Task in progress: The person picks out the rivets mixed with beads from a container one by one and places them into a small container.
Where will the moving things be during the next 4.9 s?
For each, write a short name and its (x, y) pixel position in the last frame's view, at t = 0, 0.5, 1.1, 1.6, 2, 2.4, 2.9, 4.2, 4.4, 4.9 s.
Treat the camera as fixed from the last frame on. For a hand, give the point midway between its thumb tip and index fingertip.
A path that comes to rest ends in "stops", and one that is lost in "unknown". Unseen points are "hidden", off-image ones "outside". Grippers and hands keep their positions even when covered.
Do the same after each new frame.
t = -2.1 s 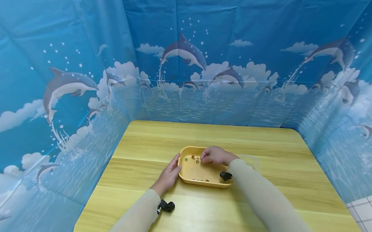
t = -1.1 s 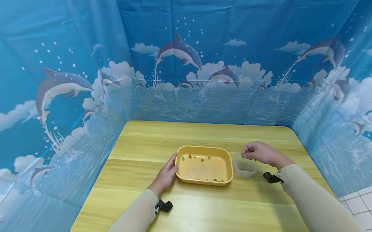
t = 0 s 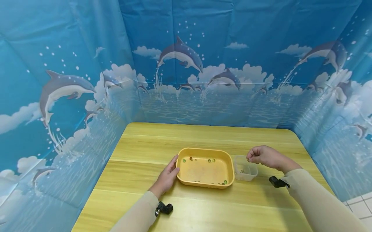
right hand: (254, 160) (254, 160) (254, 161) (253, 160) (243, 157) (227, 156) (208, 158) (201, 161) (202, 163) (202, 166)

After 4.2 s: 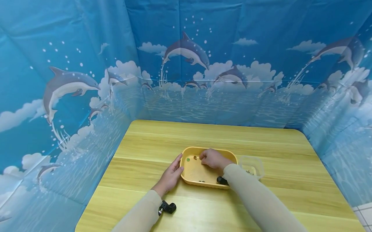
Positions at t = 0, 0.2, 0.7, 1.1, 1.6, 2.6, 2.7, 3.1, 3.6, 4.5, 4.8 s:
small metal rivet: (200, 159) (200, 160) (200, 163) (198, 165) (199, 166) (208, 157) (212, 156) (232, 153) (248, 157) (253, 160) hidden
right hand: (206, 161) (206, 163) (206, 165) (205, 167) (205, 168) (214, 157) (218, 156) (237, 154) (253, 157) (258, 161) (259, 160)

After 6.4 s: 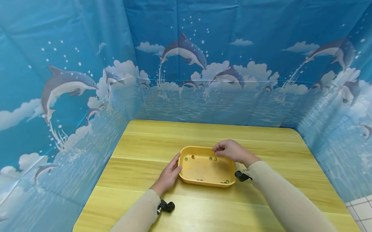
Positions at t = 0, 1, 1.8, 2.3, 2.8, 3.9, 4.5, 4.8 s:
right hand: (219, 152) (202, 157) (199, 160) (198, 160) (199, 162) (200, 161) (201, 163) (201, 165)

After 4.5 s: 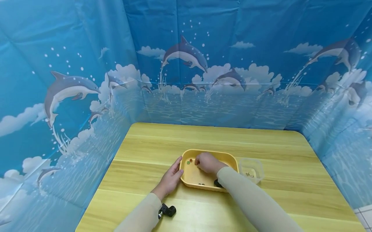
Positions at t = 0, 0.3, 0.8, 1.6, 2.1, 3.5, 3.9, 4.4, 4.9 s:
small metal rivet: (196, 164) (196, 167) (195, 167) (195, 168) (195, 168) (224, 155) (247, 159) (249, 161) (249, 161)
right hand: (202, 166) (203, 168) (202, 169) (202, 169) (202, 169) (230, 156) (253, 161) (256, 163) (256, 163)

